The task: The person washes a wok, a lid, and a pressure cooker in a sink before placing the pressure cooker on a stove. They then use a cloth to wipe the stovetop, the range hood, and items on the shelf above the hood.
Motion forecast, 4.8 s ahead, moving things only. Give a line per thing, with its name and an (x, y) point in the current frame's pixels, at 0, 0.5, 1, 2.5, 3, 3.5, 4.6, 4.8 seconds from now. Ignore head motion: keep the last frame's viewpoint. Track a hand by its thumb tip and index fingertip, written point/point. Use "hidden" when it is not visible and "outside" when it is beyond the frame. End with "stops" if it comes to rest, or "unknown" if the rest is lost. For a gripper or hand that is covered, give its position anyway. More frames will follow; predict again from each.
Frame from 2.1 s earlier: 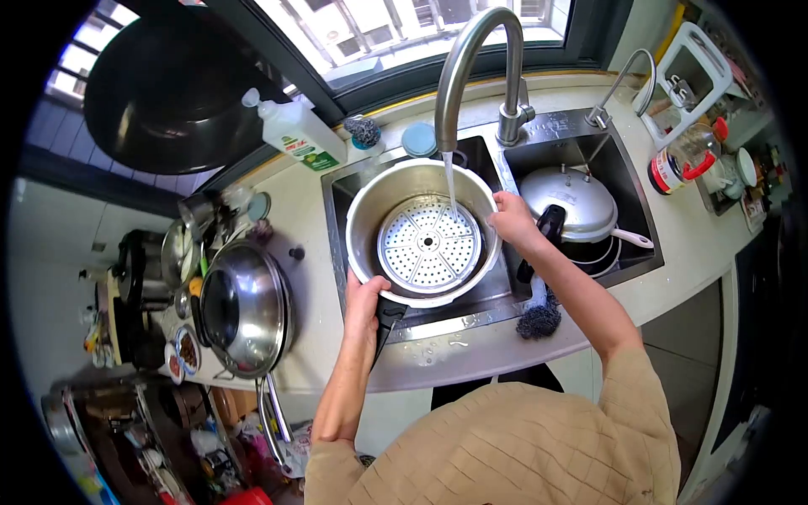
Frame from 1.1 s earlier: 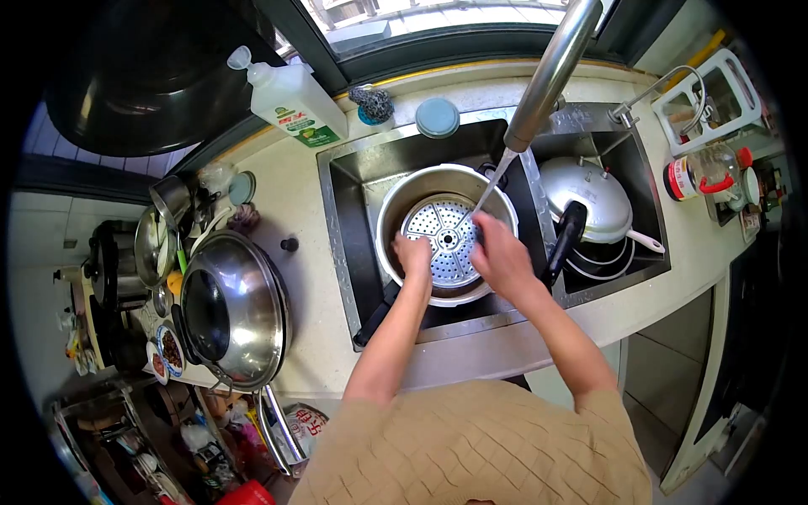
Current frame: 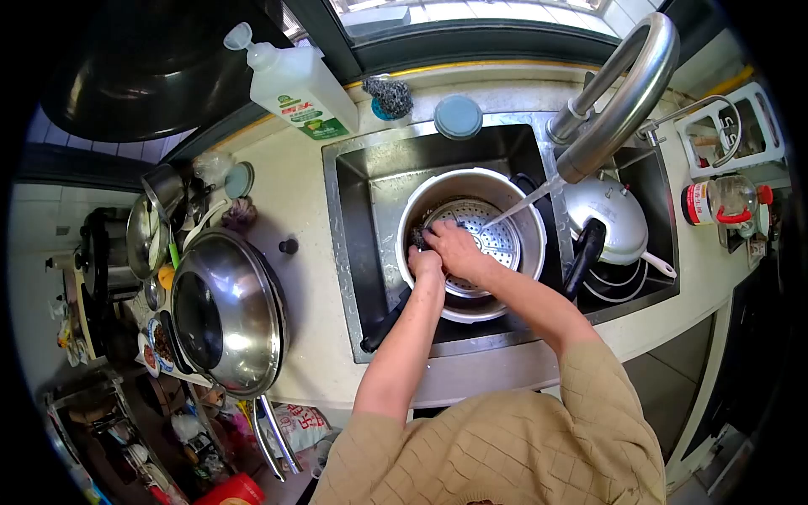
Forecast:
perforated steamer plate: (472, 246) (468, 257) (473, 254) (470, 232) (487, 259) (481, 267) (387, 238) (316, 225)
steel wool scrubber: (422, 236) (461, 216) (461, 213) (481, 233) (497, 226) (486, 231) (483, 221) (485, 230)
left hand: (428, 254)/(421, 242) (427, 258)/(430, 255) (413, 238)/(427, 238) (442, 232)/(442, 219) (489, 283)/(499, 262) (472, 293)/(485, 276) (356, 282)/(354, 277) (299, 258)/(291, 248)
right hand: (447, 238)/(440, 228) (456, 240)/(447, 231) (445, 240)/(442, 229) (501, 239)/(499, 233) (514, 233)/(512, 225) (501, 232)/(493, 230) (491, 230)/(493, 224) (491, 235)/(492, 230)

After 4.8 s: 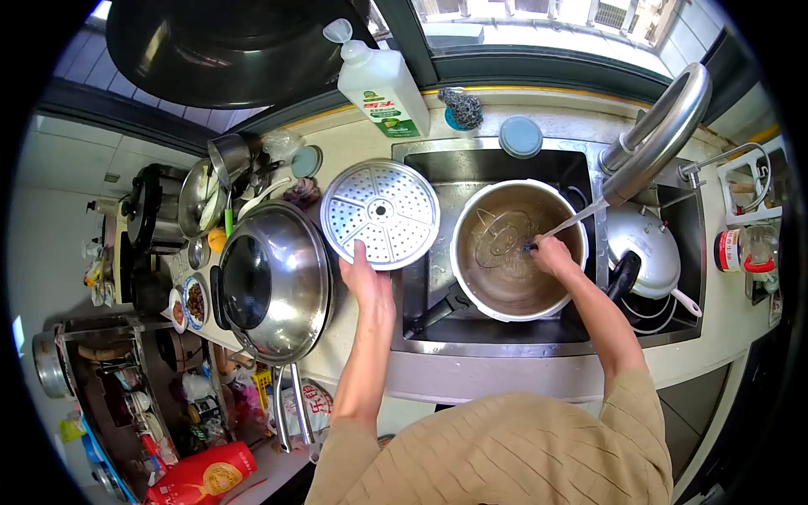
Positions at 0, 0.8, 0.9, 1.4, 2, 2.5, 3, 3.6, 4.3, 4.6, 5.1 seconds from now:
pressure cooker pot: (518, 250) (518, 250) (518, 250) (518, 250) (510, 233) (507, 229) (506, 228) (511, 232) (511, 234) (518, 247) (517, 247)
perforated steamer plate: (380, 213) (350, 172) stops
steel wool scrubber: (530, 247) (514, 269) (510, 267) (489, 256) (464, 243) (453, 229) (510, 181) hidden hidden (496, 294) (546, 238)
wire steamer rack: (502, 236) (502, 231) (510, 234) (403, 248) (434, 269) (432, 261) (433, 259) (433, 260) (433, 260) (444, 244) (436, 250)
left hand: (359, 241)/(352, 230) (503, 243)/(480, 218) (504, 238)/(486, 214) (384, 264)/(379, 254) (444, 274)/(439, 263) (451, 265)/(448, 254) (448, 260)/(443, 250) (468, 269)/(450, 252) stops
right hand: (536, 252)/(537, 247) (518, 283)/(519, 281) (506, 289)/(507, 287) (523, 256)/(521, 252) (467, 237)/(466, 231) (459, 239)/(461, 235) (508, 176)/(511, 181) (537, 228)/(535, 216) (523, 230)/(521, 223) (489, 284)/(486, 283) (557, 229)/(554, 228)

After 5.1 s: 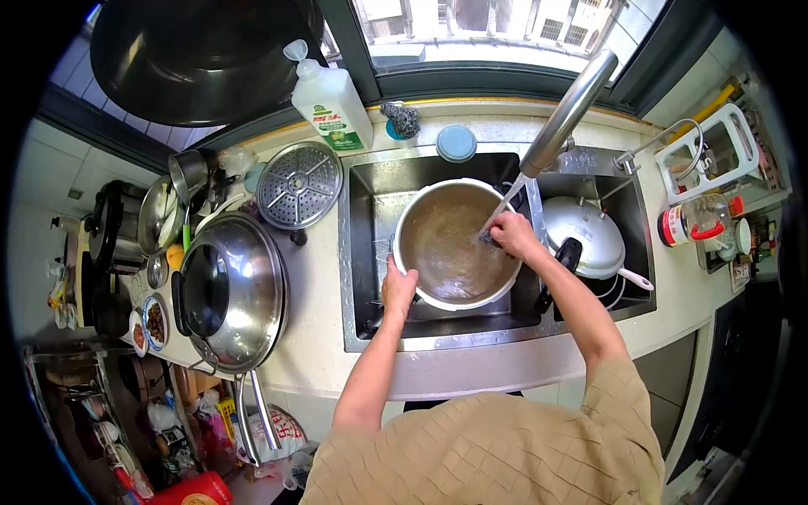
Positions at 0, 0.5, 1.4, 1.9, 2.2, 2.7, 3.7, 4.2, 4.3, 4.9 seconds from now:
pressure cooker pot: (458, 244) (458, 247) (456, 245) (457, 240) (465, 253) (442, 248) (435, 337) (659, 396) (681, 400) (714, 439)
steel wool scrubber: (487, 235) (499, 116) (503, 132) stops
wire steamer rack: (383, 252) (384, 250) (383, 254) (397, 212) (431, 189) (430, 167) (606, 384) (646, 466) (677, 451) (728, 440)
left hand: (412, 271)/(395, 252) (410, 270)/(395, 255) (410, 268)/(396, 253) (424, 241)/(405, 220) (461, 220)/(447, 209) (487, 222)/(478, 216) (357, 405)/(334, 359) (633, 471)/(648, 448) (663, 460)/(674, 442) (717, 457)/(723, 447)
right hand: (494, 223)/(492, 222) (504, 136)/(506, 128) (552, 165)/(551, 151) (461, 303)/(470, 304) (460, 307)/(450, 298) (442, 322)/(425, 301) (445, 448)/(442, 448) (621, 493)/(623, 497) (646, 493)/(648, 496) (693, 487)/(695, 486)

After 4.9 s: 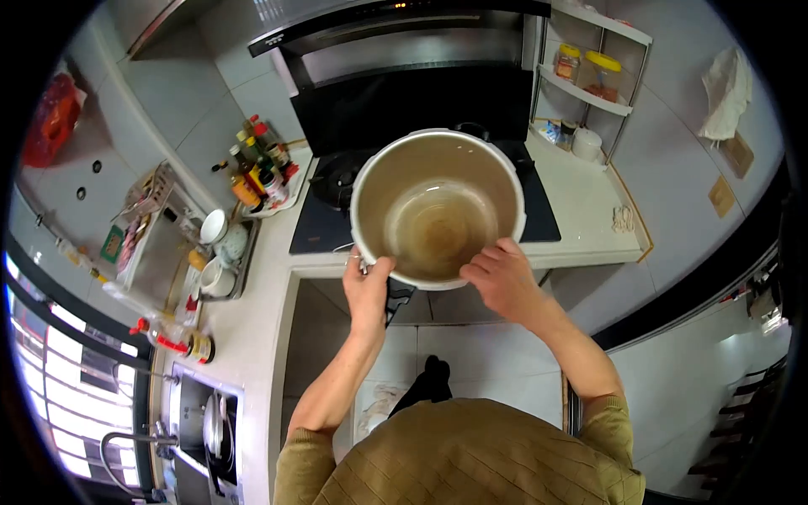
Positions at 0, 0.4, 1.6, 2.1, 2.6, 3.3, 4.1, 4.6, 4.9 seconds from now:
pressure cooker pot: (437, 210) (498, 124) (499, 123) (494, 136) stops
wire steamer rack: (346, 250) (435, 136) (502, 132) hidden hidden hidden hidden hidden hidden
pressure cooker lid with black handle: (212, 424) (212, 424) (212, 424) (212, 424) (212, 424) (212, 424) (195, 430) (185, 455) (190, 464)
small black pressure valve weight: outside outside outside outside outside outside outside (159, 475) (155, 467)
left hand: (389, 260)/(380, 242) (471, 138)/(450, 132) (495, 114)/(495, 120) (469, 146)/(460, 134) (297, 472)/(291, 470) (216, 482)/(218, 485) outside (160, 476)/(158, 475) (159, 465)/(157, 464)
right hand: (479, 277)/(473, 278) (531, 158)/(526, 152) (530, 144)/(530, 138) (503, 150)/(499, 143) (296, 449)/(294, 448) (211, 472)/(226, 477) (196, 477)/(198, 475) outside/(206, 501) outside

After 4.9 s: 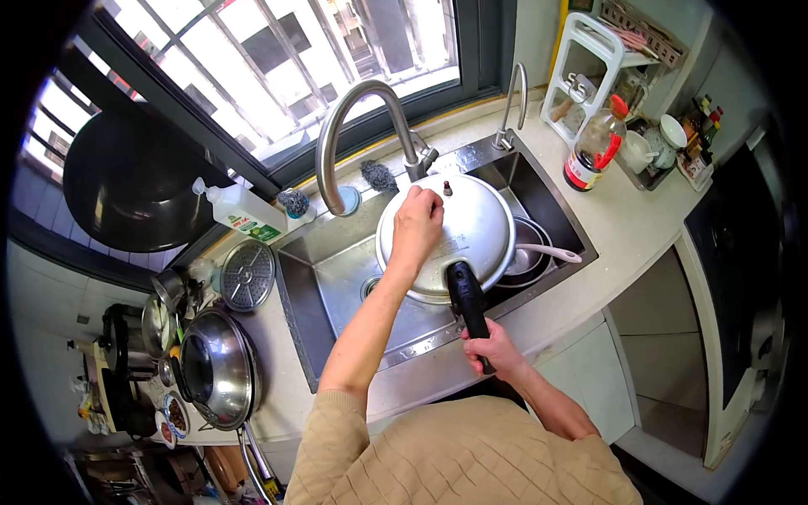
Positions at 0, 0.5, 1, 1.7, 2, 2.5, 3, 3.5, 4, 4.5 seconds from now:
pressure cooker lid with black handle: (446, 236) (460, 235) (611, 277) (768, 307) hidden hidden hidden hidden hidden hidden
left hand: (439, 208)/(437, 203) (434, 274)/(434, 290) (611, 349)/(607, 346) (758, 362)/(755, 356) unknown
right hand: (465, 346)/(466, 335) (472, 346)/(472, 338) (618, 394)/(614, 387) (751, 373)/(749, 368) unknown

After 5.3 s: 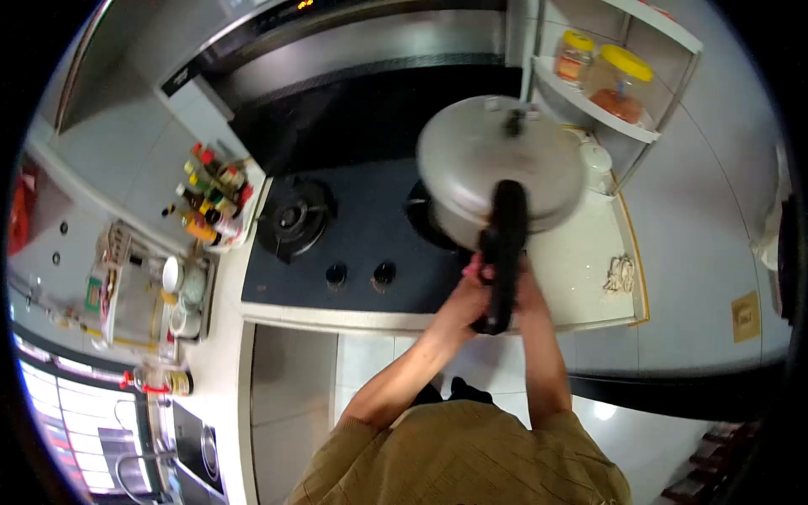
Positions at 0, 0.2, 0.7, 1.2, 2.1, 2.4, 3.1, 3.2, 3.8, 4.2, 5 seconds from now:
pressure cooker pot: (486, 208) (544, 213) (573, 257) (561, 277) hidden hidden hidden hidden hidden hidden hidden
pressure cooker lid with black handle: (501, 160) (581, 185) (611, 237) (601, 251) hidden hidden hidden hidden hidden hidden hidden
left hand: (501, 271)/(505, 261) (560, 311)/(557, 281) (586, 335)/(587, 314) (482, 349)/(477, 347) outside outside outside outside outside outside outside
right hand: (486, 273)/(482, 258) (541, 288)/(543, 268) (571, 315)/(574, 301) (555, 336)/(539, 313) outside outside outside outside outside outside outside

